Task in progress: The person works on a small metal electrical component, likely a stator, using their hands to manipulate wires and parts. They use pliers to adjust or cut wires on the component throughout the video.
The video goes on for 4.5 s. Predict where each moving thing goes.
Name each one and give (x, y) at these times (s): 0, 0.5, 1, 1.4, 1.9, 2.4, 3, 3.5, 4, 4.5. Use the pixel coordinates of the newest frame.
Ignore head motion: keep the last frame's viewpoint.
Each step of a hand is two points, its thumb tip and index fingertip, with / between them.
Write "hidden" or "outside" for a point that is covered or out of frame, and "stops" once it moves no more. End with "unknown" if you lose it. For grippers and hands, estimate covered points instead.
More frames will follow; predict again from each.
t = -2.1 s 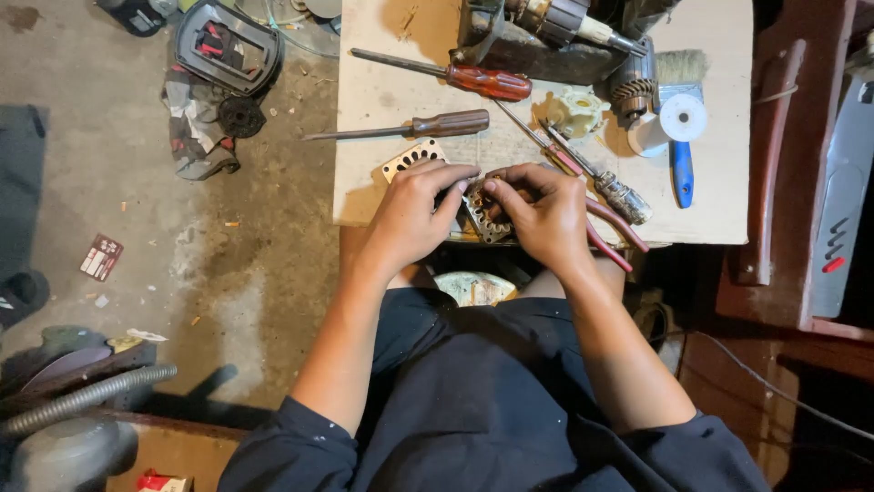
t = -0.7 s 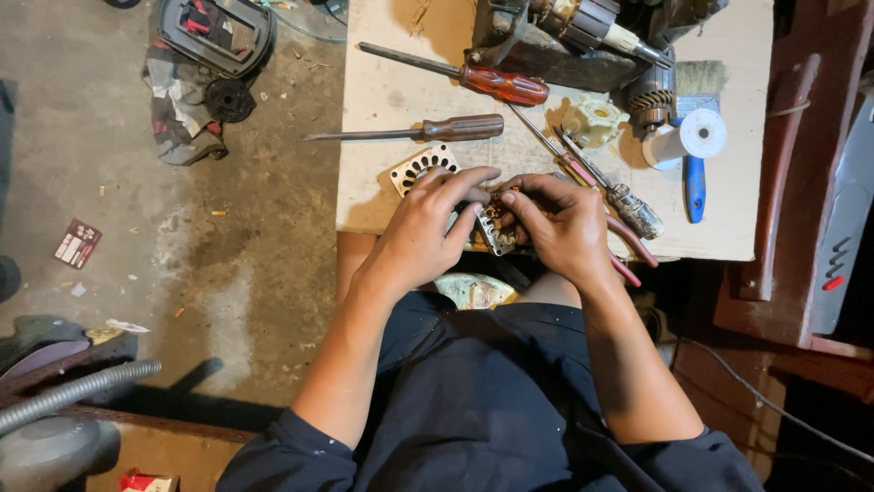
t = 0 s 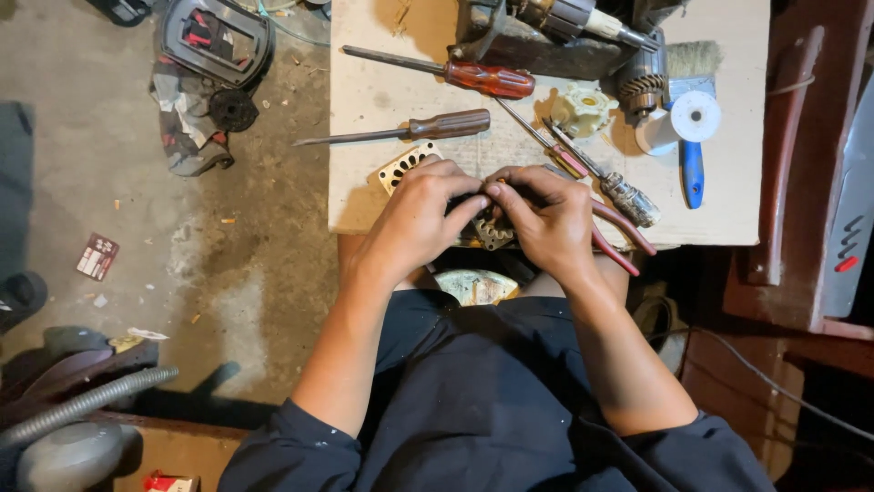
square metal stator with copper wire remnants: (494, 219) (496, 222) (498, 221) (493, 217) (483, 212) (480, 213) (485, 207) (481, 203) (496, 211) (508, 218)
left hand: (482, 204)/(486, 192) (484, 194)/(486, 197) (486, 199)/(487, 192) (461, 210)/(478, 195) (458, 202)/(462, 201) (460, 201)/(463, 196) (459, 196)/(467, 192) (454, 196)/(465, 190) (479, 216)/(479, 190) (478, 220)/(487, 196)
right hand: (485, 186)/(489, 185) (496, 180)/(497, 185) (490, 190)/(494, 184) (495, 186)/(493, 184) (479, 191)/(481, 186) (476, 197)/(475, 189) (477, 198)/(478, 188) (476, 191)/(475, 186) (499, 201)/(488, 186) (504, 201)/(500, 188)

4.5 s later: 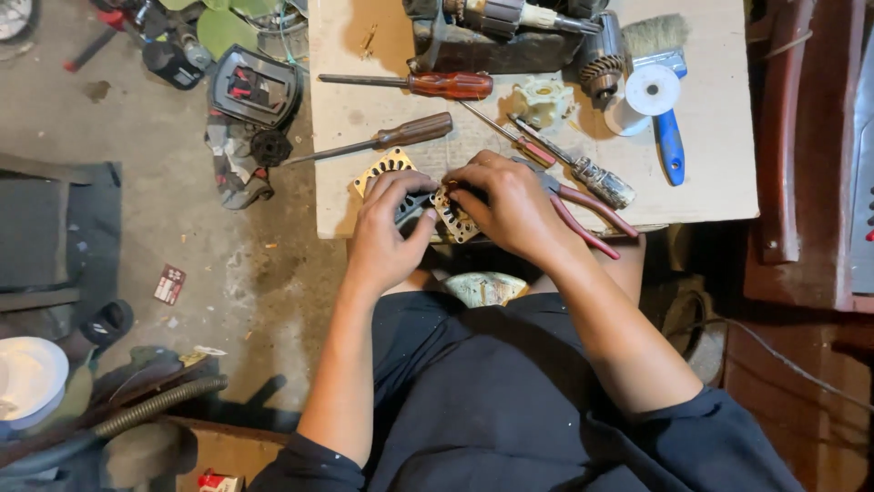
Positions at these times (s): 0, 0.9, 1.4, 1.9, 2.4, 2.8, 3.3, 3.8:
square metal stator with copper wire remnants: (460, 209) (454, 212) (444, 214) (440, 217) (435, 219) (432, 221) (435, 215) (437, 214)
left hand: (431, 214)/(434, 190) (440, 194)/(450, 179) (433, 197)/(438, 178) (425, 196)/(431, 187) (418, 192)/(417, 155) (401, 203)/(417, 154) (421, 196)/(428, 179) (424, 194)/(433, 179)
right hand: (455, 194)/(451, 182) (455, 199)/(454, 192) (447, 185)/(448, 185) (447, 186)/(445, 185) (444, 195)/(441, 187) (434, 201)/(436, 188) stops

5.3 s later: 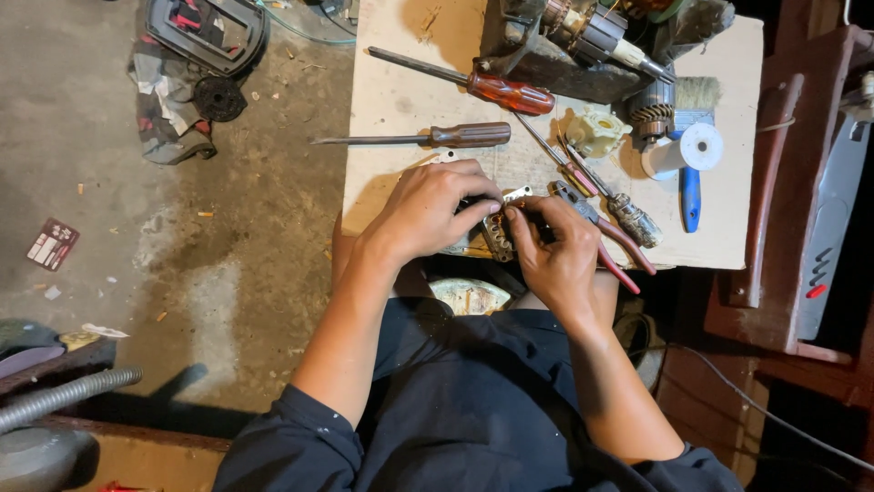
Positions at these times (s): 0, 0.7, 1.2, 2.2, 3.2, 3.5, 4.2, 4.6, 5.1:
square metal stator with copper wire remnants: (508, 224) (511, 224) (512, 226) (513, 234) (522, 241) (519, 243) (508, 239) stops
left hand: (493, 206)/(499, 201) (492, 210)/(494, 201) (493, 213)/(495, 204) (531, 272)/(494, 192) (526, 228)/(531, 208) (533, 221)/(539, 212) (507, 263)/(525, 201) (525, 237)/(520, 222) (516, 227)/(515, 223)
right hand: (511, 208)/(515, 208) (505, 220)/(511, 219) (506, 222)/(506, 212) (518, 217)/(516, 215) (545, 213)/(542, 220) (569, 223)/(562, 204) (545, 212)/(545, 204) (544, 218)/(547, 211) (540, 228)/(539, 225)

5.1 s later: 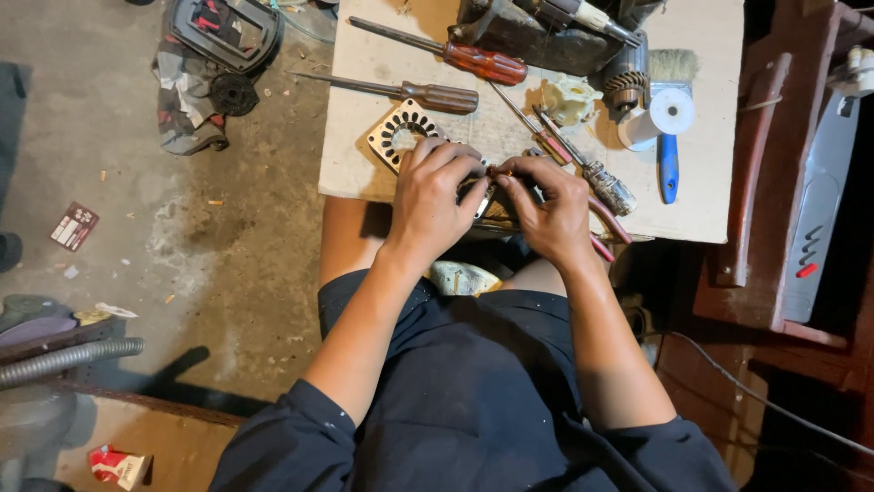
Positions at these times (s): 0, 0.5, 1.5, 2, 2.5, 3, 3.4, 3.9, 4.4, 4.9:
square metal stator with copper wire remnants: (468, 190) (467, 182) (461, 177) (461, 179) (461, 174) (468, 177) (466, 178) (464, 179) (473, 189) (479, 183)
left hand: (482, 179)/(480, 175) (485, 208)/(480, 173) (478, 213)/(475, 170) (474, 212)/(479, 175) (481, 208)/(479, 184) (483, 210)/(484, 179) (481, 211)/(482, 185) (481, 224)/(480, 176) (477, 226)/(498, 134) (478, 216)/(504, 124)
right hand: (500, 174)/(499, 171) (496, 179)/(494, 176) (495, 178)/(493, 177) (494, 170)/(493, 167) (486, 173)/(489, 168) (498, 182)/(500, 169) (503, 171)/(498, 168) (507, 179)/(504, 170) (513, 187)/(516, 164) (503, 181)/(512, 159)

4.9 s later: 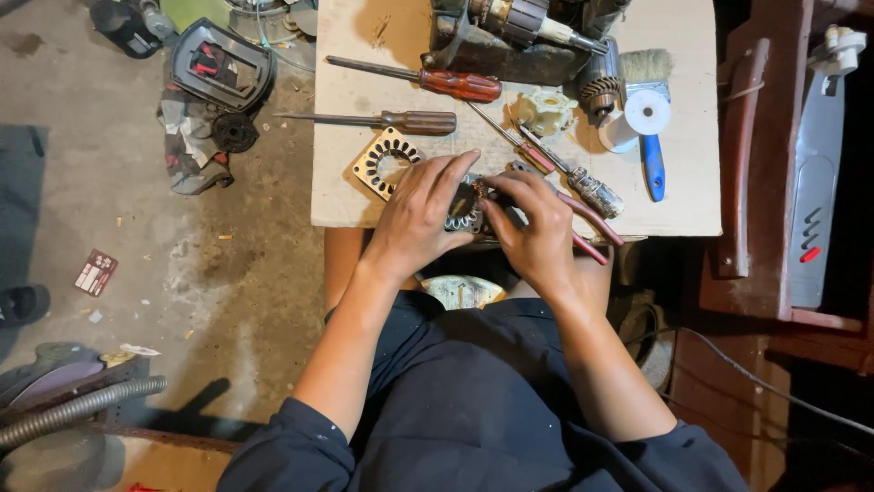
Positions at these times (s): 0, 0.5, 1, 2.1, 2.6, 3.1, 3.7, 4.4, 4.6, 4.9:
left hand: (465, 234)/(475, 147) (489, 236)/(471, 178) (487, 218)/(482, 179) (490, 198)/(489, 185) stops
right hand: (482, 200)/(487, 179) (490, 191)/(488, 185) (503, 197)/(504, 194) (502, 188)/(503, 182) (505, 187)/(504, 185) (511, 186)/(508, 187) (497, 186)/(498, 185) (489, 196)/(495, 174) (492, 199)/(493, 180) (493, 193)/(500, 186)

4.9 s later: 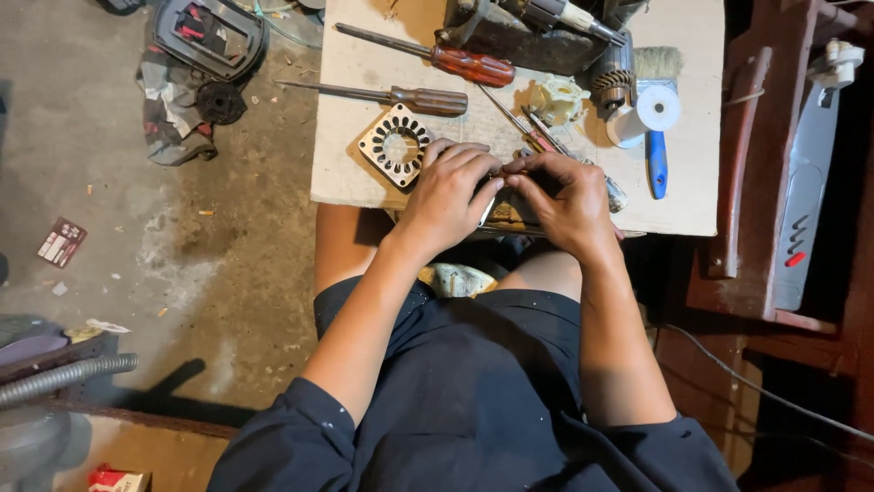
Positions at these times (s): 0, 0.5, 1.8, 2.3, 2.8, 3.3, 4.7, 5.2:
left hand: (499, 182)/(502, 169) (503, 180)/(506, 176) (478, 236)/(475, 139) (485, 222)/(473, 154) (506, 221)/(475, 154) (498, 223)/(473, 154) (509, 225)/(473, 153) (487, 188)/(485, 166)
right hand: (507, 178)/(514, 171) (510, 175)/(512, 164) (505, 176)/(506, 174) (505, 175)/(504, 169) (499, 175)/(500, 167) (497, 185)/(490, 181) (493, 180)/(489, 177) (506, 185)/(498, 170)

